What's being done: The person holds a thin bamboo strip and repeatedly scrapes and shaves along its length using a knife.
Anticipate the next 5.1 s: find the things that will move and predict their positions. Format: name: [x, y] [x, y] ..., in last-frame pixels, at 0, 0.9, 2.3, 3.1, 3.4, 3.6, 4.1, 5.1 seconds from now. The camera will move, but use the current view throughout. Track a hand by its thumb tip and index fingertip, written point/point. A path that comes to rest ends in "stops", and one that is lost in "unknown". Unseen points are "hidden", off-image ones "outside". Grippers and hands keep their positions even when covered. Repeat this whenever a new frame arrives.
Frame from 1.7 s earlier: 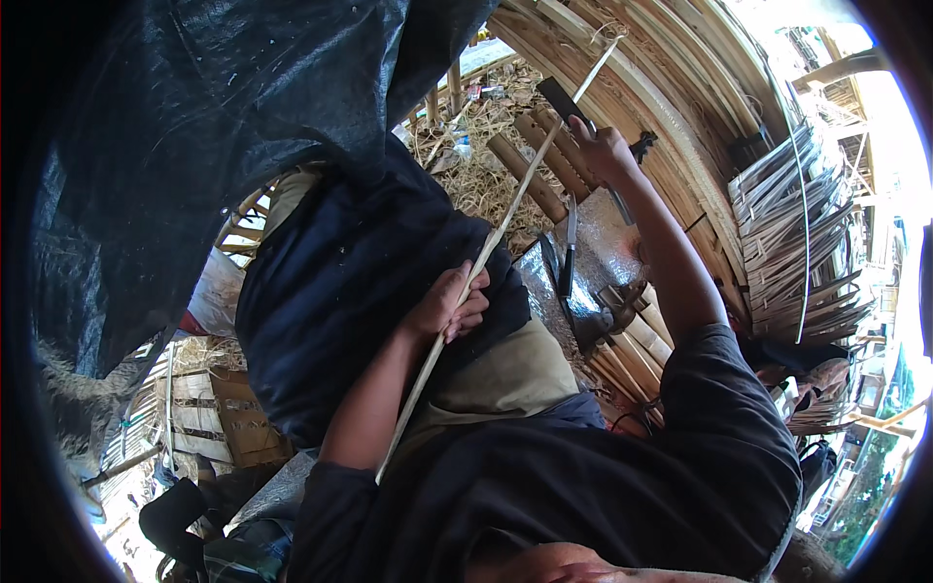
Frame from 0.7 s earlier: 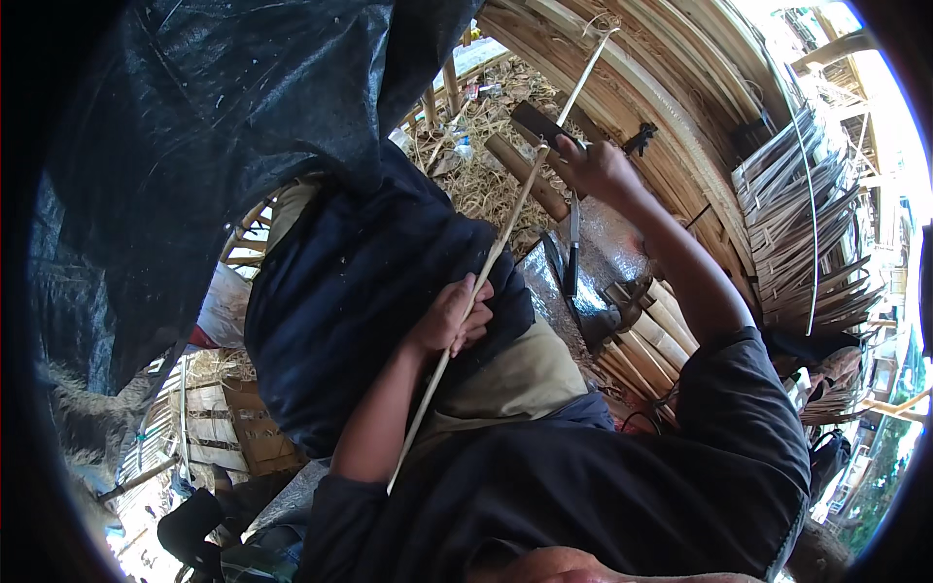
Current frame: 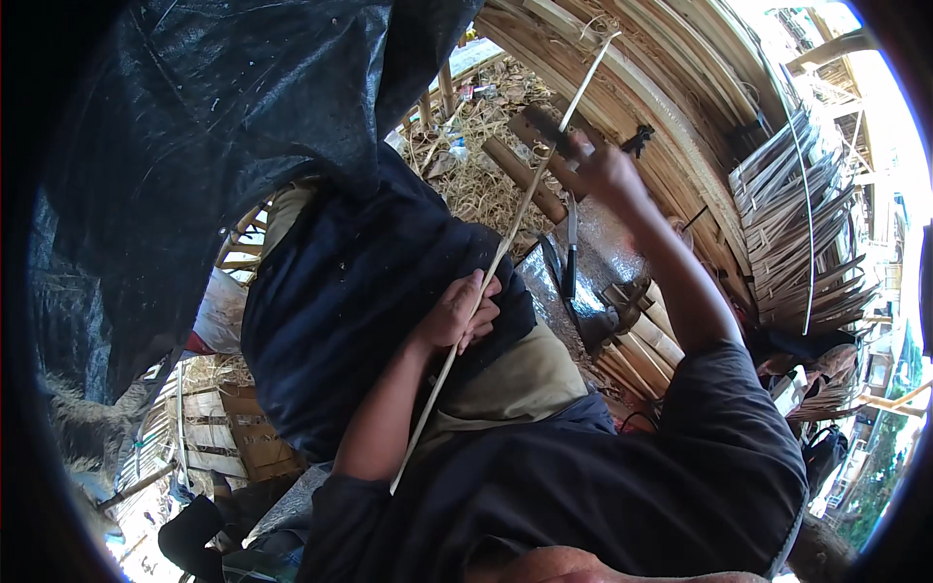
broad-bladed knife with metal handle: [570, 147] [572, 160] [555, 188] [566, 178] [556, 192] [565, 189] [526, 234] [663, 191]
left hand: [477, 269]/[486, 303] [493, 279]/[500, 303] [489, 279]/[497, 306] stops
right hand: [564, 154]/[580, 165] [566, 162]/[595, 190] [567, 170]/[575, 208] [569, 178]/[576, 217] [556, 191]/[563, 228] [570, 180]/[573, 221] [526, 231]/[551, 263] [689, 191]/[612, 219]

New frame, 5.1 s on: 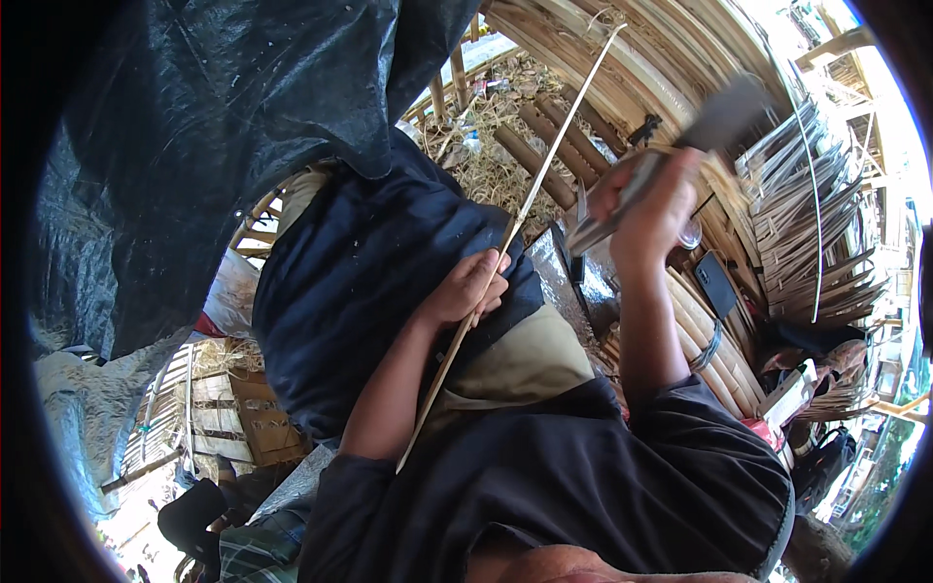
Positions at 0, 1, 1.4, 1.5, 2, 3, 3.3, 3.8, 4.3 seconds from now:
broad-bladed knife with metal handle: [668, 163] [611, 111] [616, 127] [617, 127] [597, 106] [594, 131] [583, 136] [572, 151] [592, 139]
right hand: [693, 163]/[620, 191] [596, 102]/[621, 144] [601, 115]/[615, 156] [602, 117]/[617, 154] [597, 84]/[618, 123] [590, 113]/[614, 150] [579, 121]/[608, 153] [575, 132]/[600, 170] [579, 131]/[601, 172]

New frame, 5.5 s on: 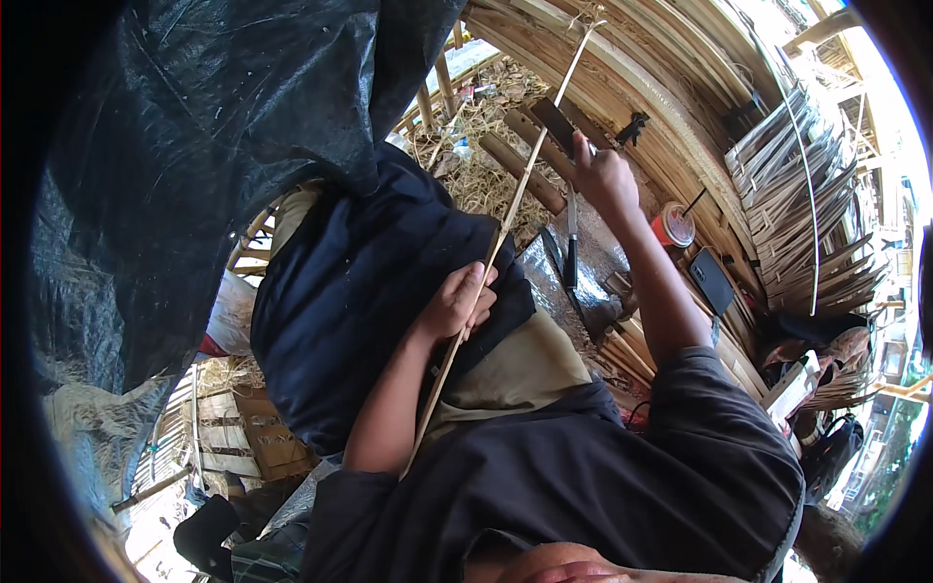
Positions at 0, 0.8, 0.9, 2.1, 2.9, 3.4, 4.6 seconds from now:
broad-bladed knife with metal handle: [580, 149] [562, 160] [573, 150] [559, 160] [562, 163] [525, 210] [515, 241]
right hand: [573, 140]/[589, 182] [551, 163]/[577, 194] [560, 154]/[584, 187] [546, 160]/[569, 197] [551, 166]/[569, 203] [531, 197]/[554, 233] [512, 209]/[522, 266]

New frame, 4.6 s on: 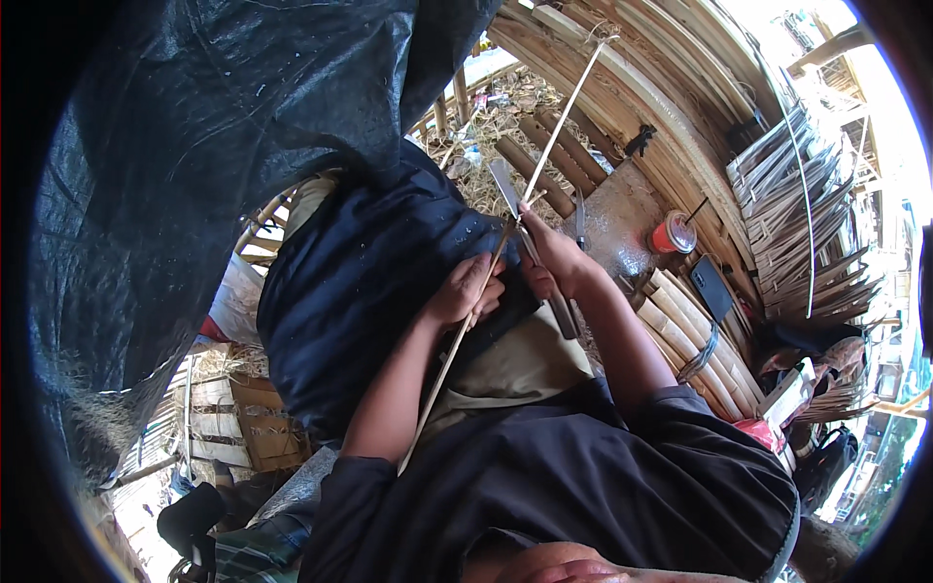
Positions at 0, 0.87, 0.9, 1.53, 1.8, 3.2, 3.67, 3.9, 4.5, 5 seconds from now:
thin bamboo strip: [506, 235] [509, 232] [509, 235] [518, 230] [537, 225] [561, 167] [556, 169] stops
broad-bladed knife with metal handle: [526, 238] [534, 184] [537, 186] [548, 185] [595, 144] [634, 127] [634, 125] [619, 113] [625, 108] [585, 135]
left hand: [487, 252]/[498, 280] [493, 245]/[507, 270] [493, 245]/[509, 270] [500, 252]/[517, 274] [507, 255]/[525, 279] [498, 245]/[499, 274] [493, 248]/[495, 280] stops
right hand: [525, 206]/[531, 262] [540, 138]/[528, 184] [536, 148]/[528, 191] [527, 196]/[533, 213] [566, 145]/[574, 165] [617, 124]/[631, 156] [621, 127]/[637, 155] [602, 107]/[621, 146] [602, 102]/[622, 146] [576, 136]/[605, 163]

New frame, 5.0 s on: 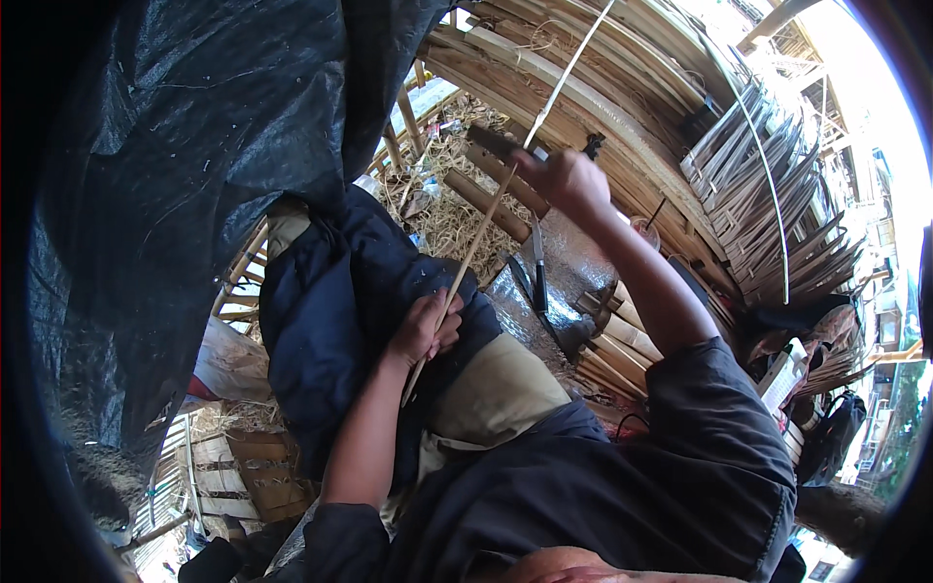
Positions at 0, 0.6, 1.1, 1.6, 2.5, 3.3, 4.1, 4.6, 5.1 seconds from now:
thin bamboo strip: [497, 197] [491, 207] [490, 208] [498, 200] [498, 185] [503, 189] [502, 166] [472, 168] [493, 191]
broad-bladed knife with metal handle: [528, 157] [535, 158] [534, 174] [562, 147] [534, 160] [553, 149] [521, 175] [511, 177] [548, 160]
left hand: [442, 285]/[450, 316] [440, 290]/[447, 319] [442, 290]/[449, 319] [445, 289]/[453, 318] [442, 286]/[449, 315] [442, 289]/[451, 318] [431, 288]/[439, 316] [423, 286]/[433, 312] [436, 287]/[446, 315]
right hand: [517, 161]/[553, 182] [525, 157]/[558, 188] [522, 167]/[553, 196] [543, 145]/[567, 183] [524, 154]/[549, 188] [543, 145]/[560, 185] [505, 173]/[533, 208] [496, 173]/[516, 219] [528, 189]/[541, 195]

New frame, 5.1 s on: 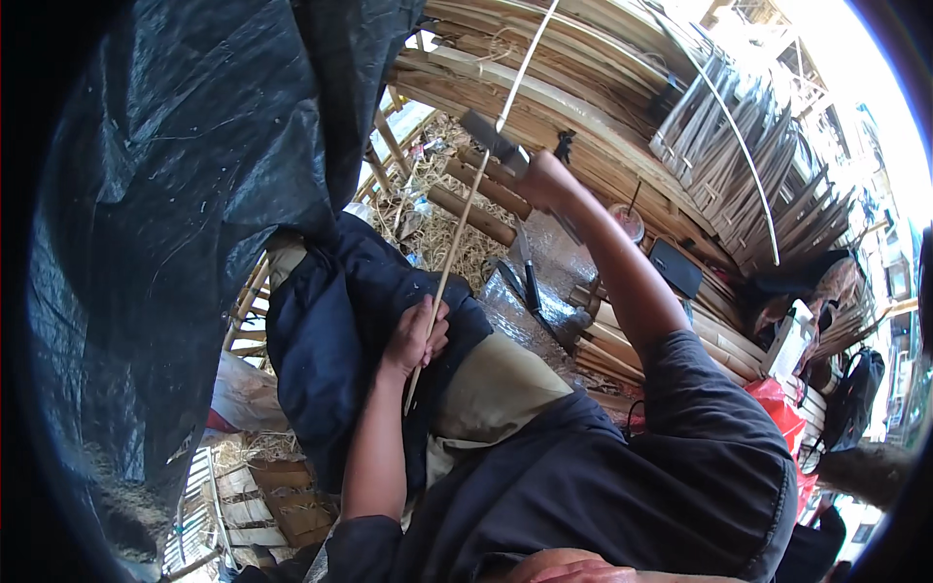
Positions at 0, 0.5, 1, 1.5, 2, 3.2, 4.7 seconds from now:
thin bamboo strip: [469, 200] [468, 207] [470, 214] [462, 208] [485, 186] [495, 171] [486, 179]
broad-bladed knife with metal handle: [520, 163] [495, 211] [526, 178] [476, 265] [482, 224] [531, 159] [525, 172]
left hand: [427, 297]/[440, 323] [424, 298]/[439, 327] [429, 293]/[446, 321] [422, 294]/[445, 316] [439, 285]/[464, 297] [442, 277]/[466, 277] [438, 283]/[460, 285]
right hand: [505, 193]/[519, 199] [502, 219]/[517, 221] [518, 214]/[534, 217] [476, 278]/[498, 275] [457, 238]/[463, 248] [526, 159]/[539, 189] [509, 184]/[536, 198]

